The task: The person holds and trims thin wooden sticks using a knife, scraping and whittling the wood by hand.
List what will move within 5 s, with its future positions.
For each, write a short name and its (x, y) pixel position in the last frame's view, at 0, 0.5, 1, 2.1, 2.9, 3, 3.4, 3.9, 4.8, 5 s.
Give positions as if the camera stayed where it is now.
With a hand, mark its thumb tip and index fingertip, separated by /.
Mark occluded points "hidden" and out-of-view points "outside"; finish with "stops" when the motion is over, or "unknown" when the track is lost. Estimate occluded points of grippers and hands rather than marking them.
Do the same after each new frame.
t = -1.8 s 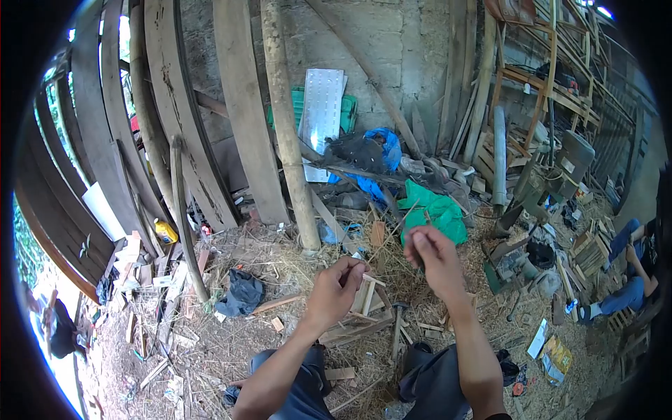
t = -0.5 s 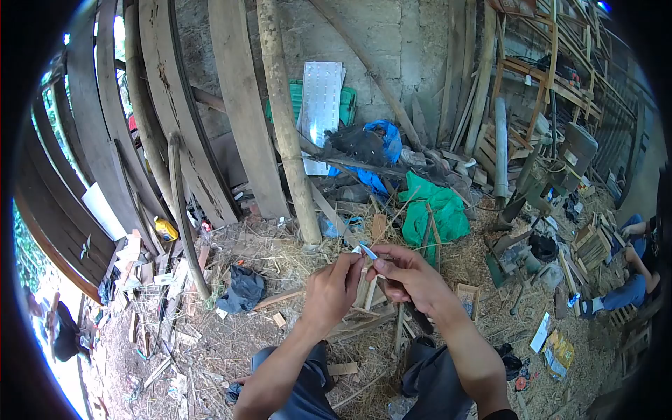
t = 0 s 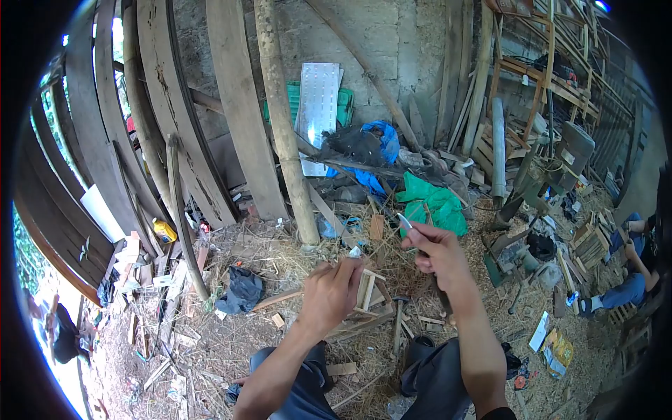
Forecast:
small knife with dark handle: (428, 262) (404, 277) (418, 271) (425, 271) (409, 280) (416, 278) (434, 265) (398, 281) (417, 274) (410, 276)
thin wooden stick: (385, 244) (395, 231) (397, 235) (406, 247) (405, 239) (405, 240) (401, 243) (393, 231) (401, 240) (399, 238)
left hand: (358, 270)/(356, 269) (365, 268)/(362, 267) (362, 271)/(360, 269) (371, 275)/(369, 275) (370, 270)/(372, 281) (370, 273)/(375, 282) (365, 274)/(369, 285) (362, 262)/(367, 272) stops
right hand: (408, 240)/(398, 235) (387, 255)/(379, 255) (398, 247)/(389, 251) (409, 244)/(404, 249) (386, 267)/(379, 267) (391, 262)/(384, 264) (417, 238)/(409, 243) (381, 261)/(374, 263) (399, 244)/(389, 247) (388, 252)/(378, 256)

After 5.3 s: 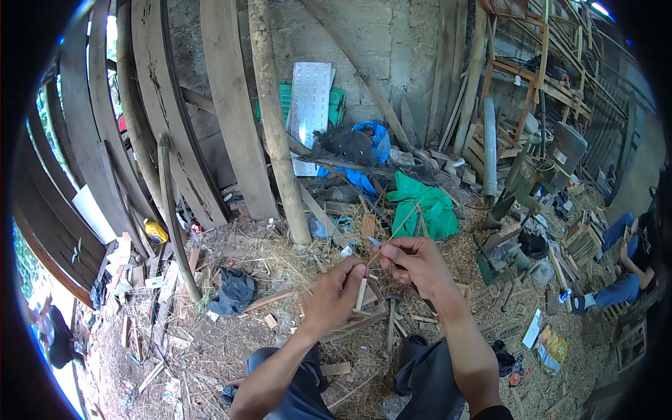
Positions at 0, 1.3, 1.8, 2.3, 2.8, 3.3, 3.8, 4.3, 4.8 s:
small knife with dark handle: (405, 272) (409, 275) (429, 260) (446, 254) (410, 270) (439, 250) (434, 255) (410, 270) (420, 256)
thin wooden stick: (391, 237) (391, 233) (395, 245) (390, 240) (386, 247) (381, 249) (377, 246) (384, 253) (381, 240)
left hand: (363, 268)/(364, 275) (357, 267)/(361, 278) (360, 270)/(361, 283) (349, 270)/(352, 283) (367, 276)/(369, 282) (363, 277)/(363, 276) (356, 273)/(353, 272) (365, 274)/(361, 274) (362, 268)/(358, 270)
right hand: (385, 247)/(379, 254) (388, 249)/(378, 249) (420, 225)/(409, 230) (444, 217)/(433, 214) (393, 245)/(387, 235) (427, 218)/(419, 220) (422, 220)/(412, 222) (391, 239)/(384, 249) (412, 225)/(401, 226)

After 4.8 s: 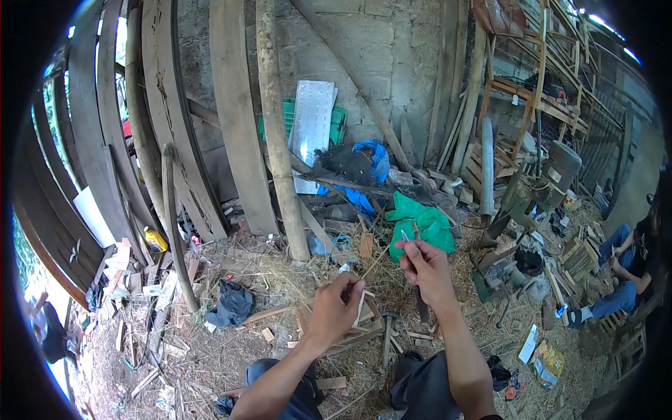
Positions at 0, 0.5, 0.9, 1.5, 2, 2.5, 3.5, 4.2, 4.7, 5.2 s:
small knife with dark handle: (416, 274) (391, 294) (392, 295) (450, 273) (402, 289) (406, 289) (393, 295) (411, 288) (418, 283) (405, 288)
thin wooden stick: (379, 258) (379, 259) (382, 256) (382, 261) (347, 274) (342, 259) (375, 250) (379, 259) stops
left hand: (361, 284)/(357, 286) (358, 285)/(358, 287) (359, 286)/(359, 285) (358, 288)/(358, 288) (335, 263)/(343, 264) (304, 251)/(312, 251) (349, 278)/(348, 274) (350, 283)/(354, 286) (353, 285)/(354, 284) (356, 284)/(355, 280)
right hand: (409, 245)/(398, 246) (372, 270)/(362, 269) (377, 269)/(368, 272) (453, 234)/(446, 234) (385, 260)/(379, 263) (381, 271)/(382, 269) (381, 262)/(372, 261) (398, 254)/(388, 253) (400, 253)/(393, 258) (385, 261)/(376, 266)

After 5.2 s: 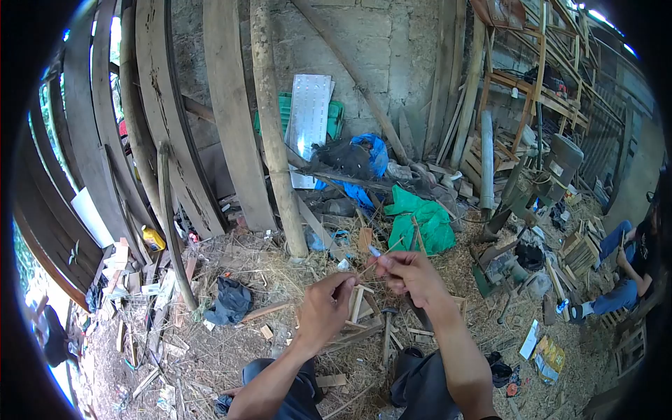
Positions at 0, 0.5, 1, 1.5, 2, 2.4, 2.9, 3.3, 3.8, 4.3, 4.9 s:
small knife with dark handle: (404, 286) (434, 273) (387, 290) (399, 286) (425, 271) (400, 281) (395, 288) (400, 287) (414, 286) (417, 275) (405, 280)
thin wooden stick: (379, 258) (376, 262) (373, 250) (380, 249) (365, 241) (369, 241) (380, 250) (380, 249) (377, 257) (372, 245) (379, 261)
left hand: (352, 283)/(352, 278) (345, 284)/(345, 282) (348, 277)/(352, 279) (359, 277)/(362, 284) (342, 273)/(348, 280) (343, 272)/(349, 277) (351, 279)/(354, 285) (356, 280)/(357, 274) (355, 284)/(353, 279) (350, 274)/(353, 278) (363, 281)/(367, 286)
right hand: (383, 258)/(374, 263) (421, 241)/(413, 245) (364, 270)/(356, 267) (374, 268)/(367, 270) (423, 234)/(412, 231) (384, 251)/(373, 251) (378, 262)/(367, 259) (381, 256)/(373, 259) (400, 246)/(393, 251) (406, 240)/(398, 237) (394, 249)/(383, 243)

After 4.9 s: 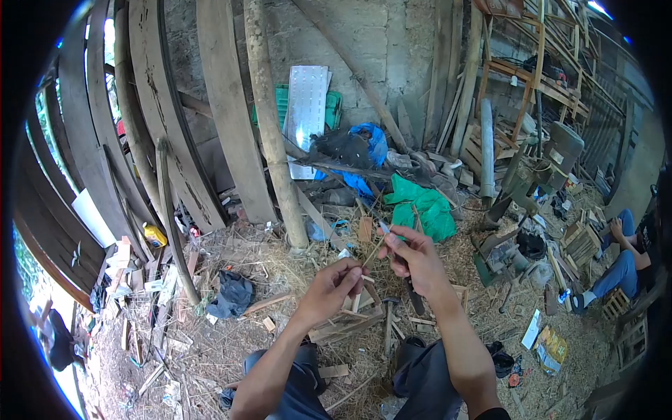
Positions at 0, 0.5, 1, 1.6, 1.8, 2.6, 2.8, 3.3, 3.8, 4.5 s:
small knife with dark handle: (402, 268) (392, 277) (425, 259) (389, 281) (399, 271) (395, 278) (398, 278) (400, 280) (404, 278) (406, 265)
thin wooden stick: (376, 249) (362, 254) (360, 257) (365, 254) (368, 257) (370, 251) (373, 251) (350, 243) (345, 256) (366, 211)
left hand: (360, 269)/(365, 275) (352, 271)/(352, 263) (351, 269)/(350, 272) (352, 263)/(359, 274) (356, 267)/(366, 277) (357, 269)/(362, 277) (361, 269)/(368, 278) (348, 256)/(355, 258) (315, 242)/(320, 243) (343, 258)/(348, 258)
right hand: (391, 236)/(379, 231) (371, 252)/(362, 252) (416, 223)/(409, 223) (368, 260)/(359, 259) (378, 247)/(369, 250) (373, 254)/(364, 257) (374, 256)/(368, 262) (379, 251)/(371, 257) (370, 270)/(375, 265) (391, 247)/(393, 210)

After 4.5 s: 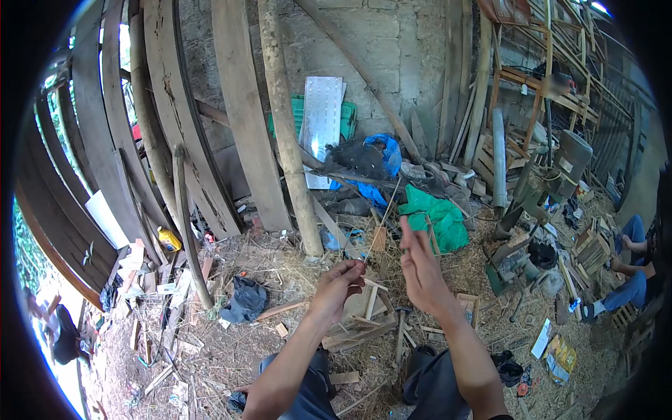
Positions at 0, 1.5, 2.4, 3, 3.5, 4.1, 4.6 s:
small knife with dark handle: (420, 272) (406, 280) (431, 271) (418, 277) (437, 268) (421, 278) (432, 271)
thin wooden stick: (382, 220) (406, 235) (399, 251) (408, 243) (408, 250) stops
left hand: (359, 266)/(364, 265) (373, 279)/(371, 278) (367, 278)/(364, 279) (371, 278)/(369, 276) (367, 280)/(364, 280) stops
right hand: (406, 255)/(408, 219) (387, 259)/(388, 264) (422, 240)/(418, 243) (398, 252)/(397, 255) (424, 236)/(422, 241) (404, 251)/(406, 252) (414, 244)/(415, 249)

